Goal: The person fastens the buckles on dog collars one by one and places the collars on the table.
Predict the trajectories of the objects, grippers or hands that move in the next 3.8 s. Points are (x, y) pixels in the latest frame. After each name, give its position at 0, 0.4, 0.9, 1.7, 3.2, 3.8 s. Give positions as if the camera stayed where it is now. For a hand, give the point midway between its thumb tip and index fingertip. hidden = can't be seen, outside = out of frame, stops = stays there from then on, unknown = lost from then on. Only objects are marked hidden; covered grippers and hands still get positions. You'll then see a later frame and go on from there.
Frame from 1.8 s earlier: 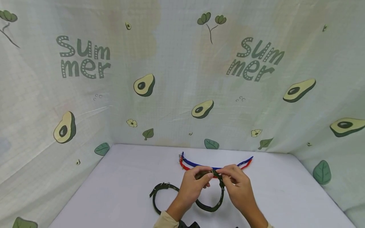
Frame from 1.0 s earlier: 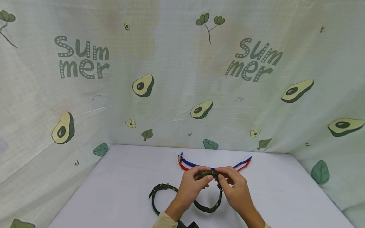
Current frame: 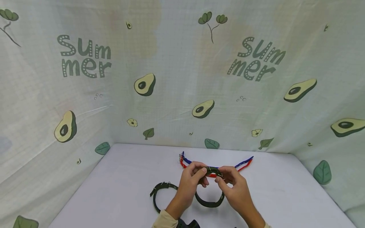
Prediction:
dark green dog collar: (209, 187) (215, 191) (210, 195) (206, 204) (199, 208) (199, 207)
left hand: (208, 170) (210, 174) (207, 179) (202, 189) (191, 198) (191, 185)
right hand: (219, 177) (219, 175) (214, 178) (208, 187) (207, 197) (221, 188)

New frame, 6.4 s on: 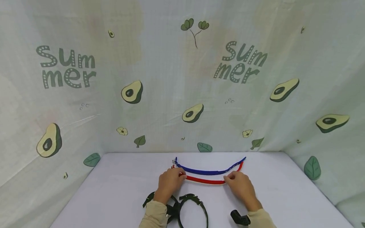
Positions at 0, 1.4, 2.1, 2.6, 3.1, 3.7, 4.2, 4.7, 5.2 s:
red dog collar: (208, 182) (211, 179) (209, 186) (207, 187) (205, 188) (204, 189) (203, 190) (205, 188) (205, 187)
left hand: (187, 179) (189, 162) (189, 167) (187, 164) (188, 164) (189, 164) (193, 164) (198, 165) (199, 166)
right hand: (229, 181) (233, 168) (228, 171) (224, 173) (220, 175) (215, 176) (209, 177) stops

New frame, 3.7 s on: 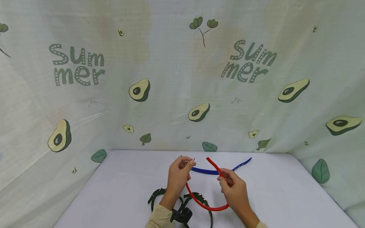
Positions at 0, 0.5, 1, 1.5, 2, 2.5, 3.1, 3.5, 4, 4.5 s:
left hand: (195, 163) (199, 163) (203, 164) (204, 165) (205, 165) (208, 166) (208, 166) (210, 169) (214, 172) (213, 170)
right hand: (220, 176) (214, 177) (217, 175) (216, 175) (219, 173) (216, 174) (216, 174) stops

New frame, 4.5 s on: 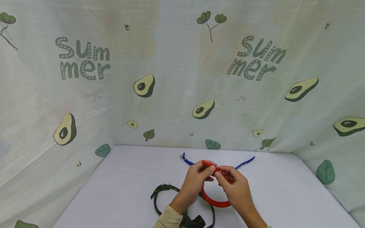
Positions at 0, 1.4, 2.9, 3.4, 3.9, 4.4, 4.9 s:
left hand: (217, 168) (223, 175) (225, 178) (222, 176) stops
right hand: (217, 173) (224, 173) (234, 168) (234, 168) stops

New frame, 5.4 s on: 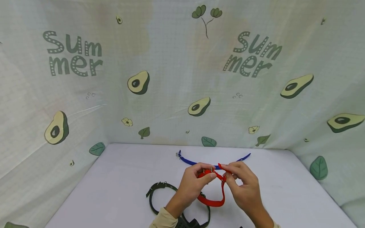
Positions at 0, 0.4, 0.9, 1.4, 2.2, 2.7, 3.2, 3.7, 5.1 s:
red dog collar: (210, 187) (210, 187) (210, 189) (211, 189) (216, 190) (217, 189) (216, 188) (215, 188) (217, 186)
left hand: (217, 173) (218, 174) (217, 174) (216, 171) (214, 169) (210, 165) (206, 163) (203, 162) (214, 170)
right hand: (227, 171) (226, 174) (222, 176) (221, 174) (216, 176) (217, 176) (216, 176) (216, 175) (223, 173)

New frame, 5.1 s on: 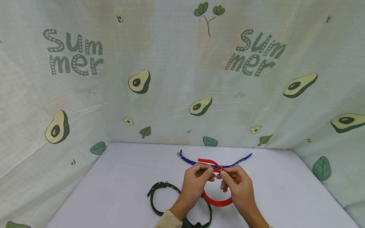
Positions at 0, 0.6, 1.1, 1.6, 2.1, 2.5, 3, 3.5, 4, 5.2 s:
left hand: (216, 171) (218, 171) (218, 171) (218, 171) (218, 171) (217, 171) (217, 170) (218, 170) (218, 171) (223, 174)

